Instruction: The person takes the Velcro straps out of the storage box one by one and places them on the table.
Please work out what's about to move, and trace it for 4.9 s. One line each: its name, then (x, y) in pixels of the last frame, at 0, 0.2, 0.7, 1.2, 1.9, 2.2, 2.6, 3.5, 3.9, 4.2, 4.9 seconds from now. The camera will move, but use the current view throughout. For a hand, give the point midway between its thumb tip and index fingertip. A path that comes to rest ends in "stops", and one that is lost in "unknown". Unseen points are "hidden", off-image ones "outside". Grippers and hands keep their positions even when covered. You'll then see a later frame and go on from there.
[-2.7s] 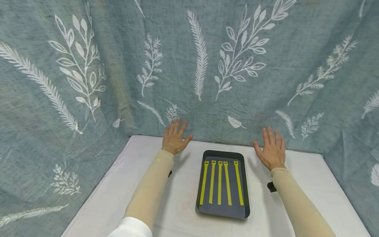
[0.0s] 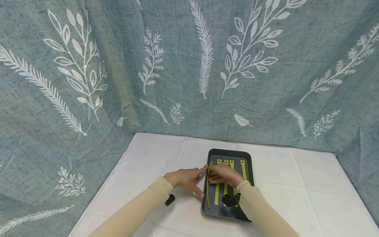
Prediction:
yellow Velcro strap: (207, 186) (208, 186) (206, 185) (208, 185) (215, 166) (220, 157) (223, 160) (245, 152) (260, 153) (270, 162) (269, 175)
right hand: (200, 168) (199, 171) (198, 171) (201, 171) (210, 155) (214, 149) (216, 145) (234, 136) (247, 137) (257, 145) (256, 160)

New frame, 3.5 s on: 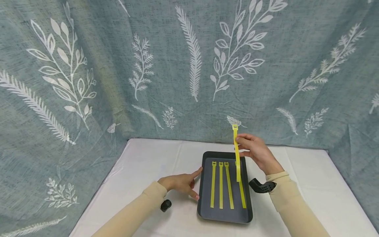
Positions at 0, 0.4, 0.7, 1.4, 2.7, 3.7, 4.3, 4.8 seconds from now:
yellow Velcro strap: (237, 153) (252, 153) (263, 160) (262, 173) (257, 187) (257, 186) (255, 183) (255, 183)
right hand: (226, 137) (240, 138) (250, 146) (250, 160) (247, 175) (247, 175) (250, 172) (250, 162)

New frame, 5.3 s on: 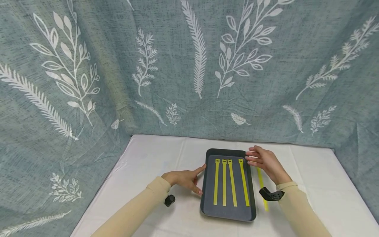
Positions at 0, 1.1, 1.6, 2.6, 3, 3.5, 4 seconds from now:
yellow Velcro strap: (216, 182) (216, 182) (216, 182) (209, 182) (207, 182) stops
right hand: (242, 146) (214, 160) (211, 163) (203, 164) (200, 165) (197, 166) (197, 168)

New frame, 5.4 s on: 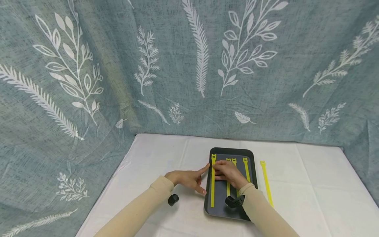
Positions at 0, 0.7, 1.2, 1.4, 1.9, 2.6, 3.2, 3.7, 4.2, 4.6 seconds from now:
yellow Velcro strap: (213, 181) (215, 175) (217, 173) (221, 169) (230, 164) (241, 157) (260, 156) (278, 157) (283, 171) (282, 181)
right hand: (204, 164) (205, 157) (208, 153) (211, 150) (220, 143) (230, 137) (249, 136) (265, 138) (268, 150) (266, 160)

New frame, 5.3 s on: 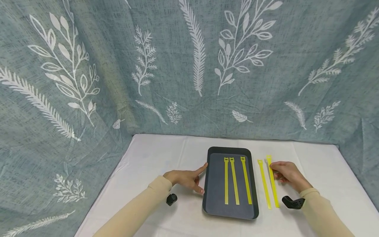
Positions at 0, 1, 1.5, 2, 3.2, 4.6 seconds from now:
yellow Velcro strap: (226, 181) (226, 181) (226, 181) (226, 181) (226, 181) (212, 181)
right hand: (260, 165) (260, 169) (261, 166) (249, 151) (220, 161) (207, 165)

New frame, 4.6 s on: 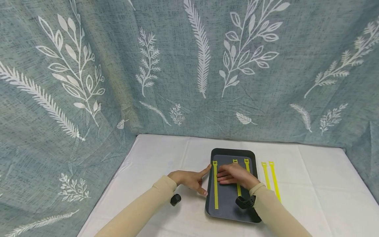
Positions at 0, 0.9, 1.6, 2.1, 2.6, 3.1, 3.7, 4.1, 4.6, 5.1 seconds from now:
yellow Velcro strap: (216, 185) (211, 184) (211, 186) (212, 183) (216, 176) (226, 165) (238, 158) (250, 156) (268, 157) (287, 160)
right hand: (210, 167) (203, 168) (201, 170) (204, 168) (209, 160) (218, 148) (229, 139) (239, 137) (257, 138) (274, 141)

